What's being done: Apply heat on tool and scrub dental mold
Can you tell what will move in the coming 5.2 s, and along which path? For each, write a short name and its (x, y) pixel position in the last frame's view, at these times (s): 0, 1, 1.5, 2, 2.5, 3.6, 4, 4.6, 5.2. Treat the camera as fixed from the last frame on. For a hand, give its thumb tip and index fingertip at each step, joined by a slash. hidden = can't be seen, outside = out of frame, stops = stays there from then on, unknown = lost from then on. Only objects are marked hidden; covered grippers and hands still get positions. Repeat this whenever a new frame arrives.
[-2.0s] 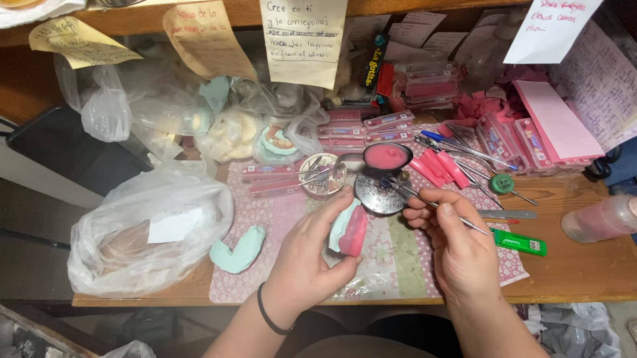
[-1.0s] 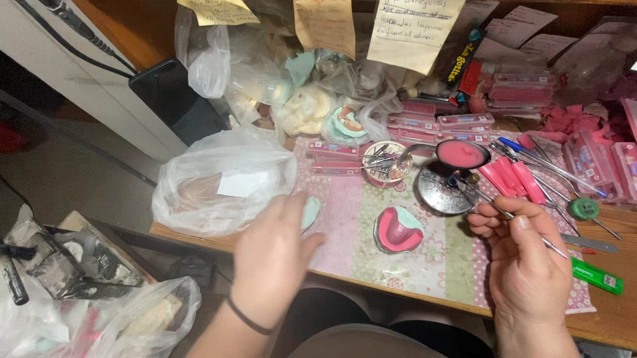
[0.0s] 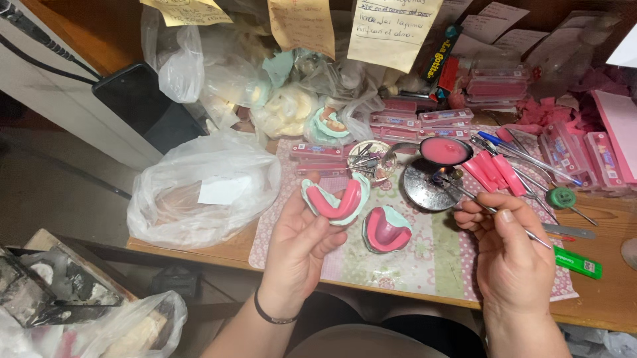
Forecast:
upper dental mold with pink wax palate: (387, 230) (387, 230) (387, 230) (389, 230) (390, 228) (388, 211) (405, 212) stops
lower dental mold with U-shaped pink wax rim: (335, 202) (327, 218) (299, 199) stops
left hand: (327, 217)/(315, 177) (329, 240)/(298, 182) (291, 206)/(279, 177) (404, 264)/(378, 200) (406, 262)/(388, 204) (377, 235)/(378, 180) (407, 246)/(405, 186) (405, 250)/(407, 187) (401, 247)/(406, 187)

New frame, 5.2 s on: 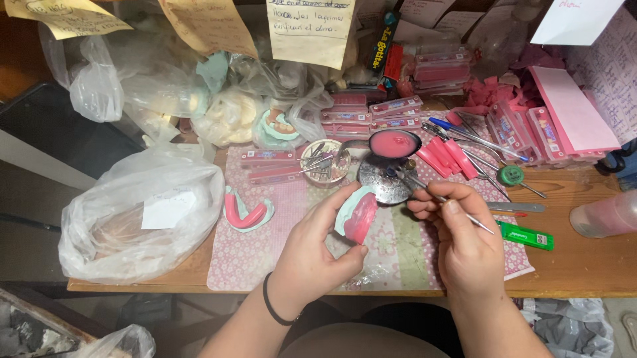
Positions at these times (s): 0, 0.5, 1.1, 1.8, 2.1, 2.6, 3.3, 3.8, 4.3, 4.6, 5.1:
metal wax spatula: (446, 201) (437, 241) (436, 233) (439, 236) (441, 233) (434, 234) (427, 258) (416, 258) (420, 256) (448, 198) (445, 199)
right hand: (448, 202)/(434, 189) (437, 247)/(420, 236) (437, 238)/(423, 225) (440, 246)/(423, 234) (444, 240)/(428, 226) (442, 242)/(424, 228) (426, 263)/(408, 256) (420, 269)/(400, 256) (421, 266)/(401, 256) (447, 200)/(435, 184) (443, 202)/(433, 187)

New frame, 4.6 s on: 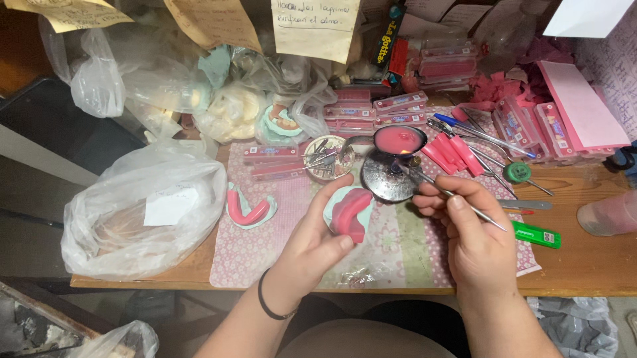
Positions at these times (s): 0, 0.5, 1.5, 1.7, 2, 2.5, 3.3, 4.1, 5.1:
upper dental mold with pink wax palate: (348, 213) (351, 216) (360, 214) stops
metal wax spatula: (454, 196) (451, 197) (450, 198) (450, 198) (452, 201) (432, 250) (436, 254) (434, 250) (434, 249)
left hand: (354, 239)/(351, 181) (360, 251)/(359, 184) (366, 243)/(358, 182) (365, 243)/(359, 184) (367, 244)/(359, 184) stops
right hand: (452, 199)/(440, 182) (449, 200)/(438, 185) (450, 201)/(438, 186) (450, 200)/(437, 185) (447, 204)/(438, 189) (438, 258)/(416, 250) (438, 265)/(419, 255) (431, 255)/(412, 247) (431, 253)/(416, 241)

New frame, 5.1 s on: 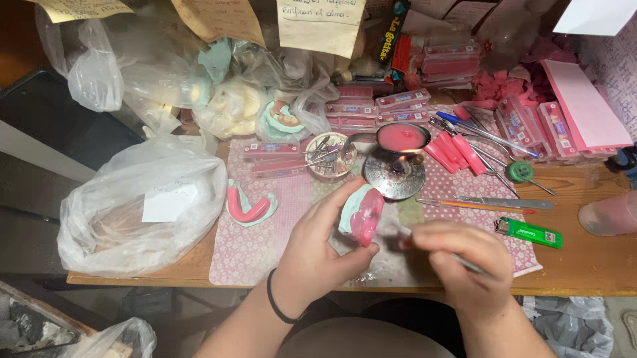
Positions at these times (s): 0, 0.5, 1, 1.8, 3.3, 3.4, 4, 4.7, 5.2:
metal wax spatula: (438, 249) (442, 235) (446, 235) (453, 192) (465, 181) (480, 187) (509, 185) (460, 182) (459, 185)
thin orange-handled tool: (481, 207) (481, 207) (481, 207) (481, 207) (481, 207) (481, 207) (481, 181) (539, 199) (539, 199)
left hand: (371, 247)/(358, 182) (373, 249)/(356, 182) (372, 246)/(354, 180) (372, 237)/(345, 168) (376, 237)/(348, 167) stops
right hand: (434, 253)/(419, 240) (438, 240)/(425, 224) (443, 241)/(429, 221) (452, 194)/(438, 176) (453, 176)/(445, 169) (467, 178)/(457, 172) (498, 187)/(495, 183) (453, 178)/(443, 172) (462, 180)/(444, 173)

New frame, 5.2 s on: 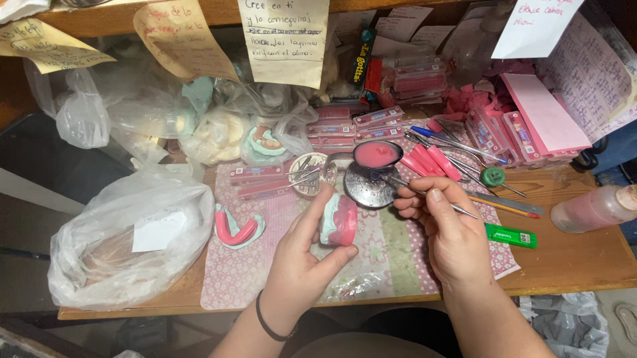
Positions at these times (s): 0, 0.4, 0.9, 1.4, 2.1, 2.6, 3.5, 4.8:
metal wax spatula: (430, 196) (428, 196) (428, 198) (429, 198) (432, 203) (439, 193) (416, 234) (414, 234)
left hand: (352, 249)/(327, 188) (350, 248)/(330, 191) (345, 253)/(323, 188) (334, 245)/(330, 195) (347, 246)/(328, 195) stops
right hand: (431, 191)/(416, 185) (430, 194)/(413, 185) (429, 196)/(413, 185) (431, 196)/(416, 186) (433, 198)/(417, 193) (444, 191)/(428, 181) (425, 243)/(403, 231) (421, 242)/(402, 231)

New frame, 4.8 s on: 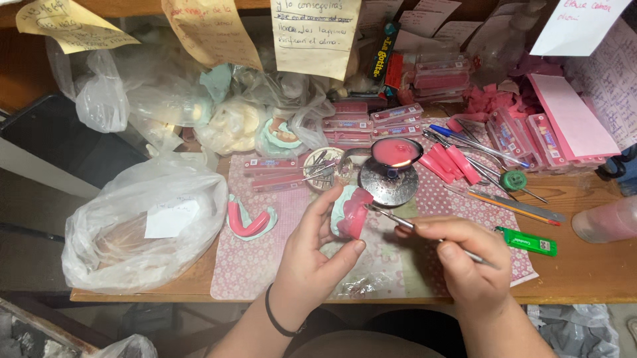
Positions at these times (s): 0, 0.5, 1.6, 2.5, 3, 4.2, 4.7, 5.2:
metal wax spatula: (433, 236) (449, 200) (463, 209) (441, 235) (419, 252) (426, 251) (414, 256) (427, 251)
left hand: (360, 242)/(340, 187) (361, 245)/(343, 192) (359, 248)/(344, 201) (359, 248)/(343, 201) (359, 248)/(341, 201) (356, 247)/(336, 196) stops
right hand: (441, 244)/(420, 232) (446, 196)/(430, 185) (460, 205)/(447, 193) (447, 241)/(430, 231) (424, 262)/(405, 252) (428, 257)/(410, 250) (420, 266)/(402, 256) (429, 255)/(411, 243)

